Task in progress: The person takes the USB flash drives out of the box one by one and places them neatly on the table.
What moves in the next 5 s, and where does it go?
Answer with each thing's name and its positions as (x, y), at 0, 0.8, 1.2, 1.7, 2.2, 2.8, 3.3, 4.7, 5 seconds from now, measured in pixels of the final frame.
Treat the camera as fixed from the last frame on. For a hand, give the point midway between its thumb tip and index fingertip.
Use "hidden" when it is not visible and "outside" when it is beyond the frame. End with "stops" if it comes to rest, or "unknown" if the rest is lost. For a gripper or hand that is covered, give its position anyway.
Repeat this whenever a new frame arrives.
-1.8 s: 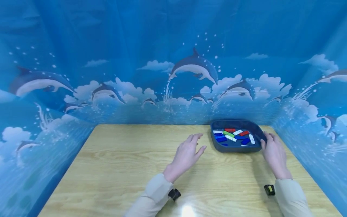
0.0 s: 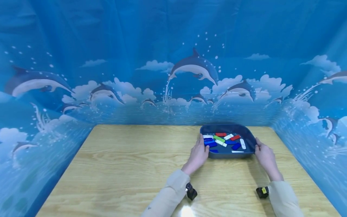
dark blue plastic box: (228, 141) (221, 143) (216, 143) (207, 144) (200, 144) (189, 144) (183, 143) (184, 153) (184, 154)
left hand: (204, 139) (196, 141) (190, 141) (181, 142) (174, 142) (163, 142) (157, 142) (154, 151) (154, 153)
right hand: (257, 141) (250, 143) (245, 144) (235, 144) (228, 144) (216, 144) (210, 145) (212, 152) (213, 154)

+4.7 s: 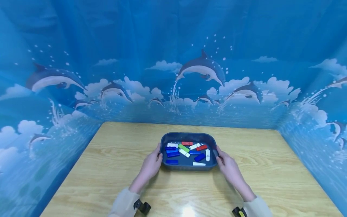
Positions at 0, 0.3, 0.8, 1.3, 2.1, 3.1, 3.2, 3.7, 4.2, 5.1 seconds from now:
dark blue USB flash drive: (171, 148) (171, 148) (171, 148) (171, 148) (171, 148) (175, 151) (175, 151) (172, 143) (158, 150) (149, 177)
left hand: (160, 149) (160, 150) (160, 151) (160, 151) (167, 139) (172, 148) (173, 147) (172, 142) (157, 148) (149, 174)
right hand: (217, 152) (218, 153) (213, 153) (204, 167) stops

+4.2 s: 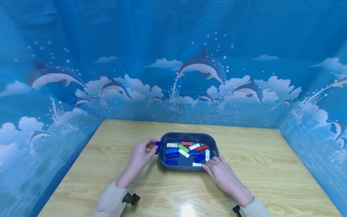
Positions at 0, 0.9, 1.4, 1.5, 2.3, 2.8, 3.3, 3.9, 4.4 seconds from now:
dark blue USB flash drive: (157, 148) (149, 175) (149, 178) (149, 178) (147, 184) stops
left hand: (157, 146) (148, 172) (149, 173) (150, 173) (150, 171) (161, 156) (178, 156) (174, 160) (175, 160)

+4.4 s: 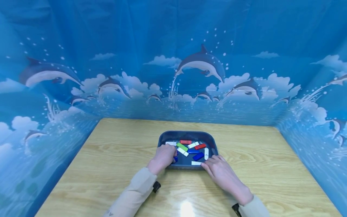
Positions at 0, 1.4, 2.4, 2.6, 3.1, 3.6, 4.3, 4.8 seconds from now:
dark blue USB flash drive: (175, 159) (174, 157) (157, 173) (155, 175) (155, 177) (152, 182) (151, 185) (151, 185)
left hand: (173, 159) (173, 153) (157, 170) (155, 172) (156, 174) (154, 181) (152, 165) (166, 151)

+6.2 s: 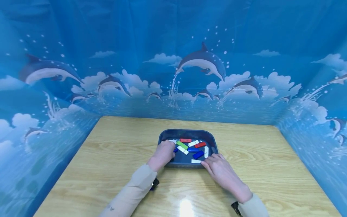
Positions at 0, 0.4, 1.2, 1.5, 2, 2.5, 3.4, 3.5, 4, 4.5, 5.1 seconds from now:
dark blue USB flash drive: (175, 151) (177, 148) (168, 155) (160, 163) (159, 174) (159, 177) (157, 183) stops
left hand: (173, 153) (177, 148) (167, 153) (159, 162) (159, 172) (160, 174) (152, 165) (150, 162) (161, 146) (173, 141) (171, 146)

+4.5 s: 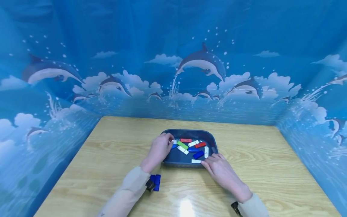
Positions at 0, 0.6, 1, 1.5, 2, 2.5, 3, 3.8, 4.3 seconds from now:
light blue USB flash drive: (174, 146) (174, 146) (176, 147) (177, 147) (175, 146) (169, 153) (161, 169) (163, 178) (162, 183)
left hand: (173, 141) (171, 145) (173, 146) (177, 149) (176, 144) (170, 149) (163, 165) (166, 175) (163, 175)

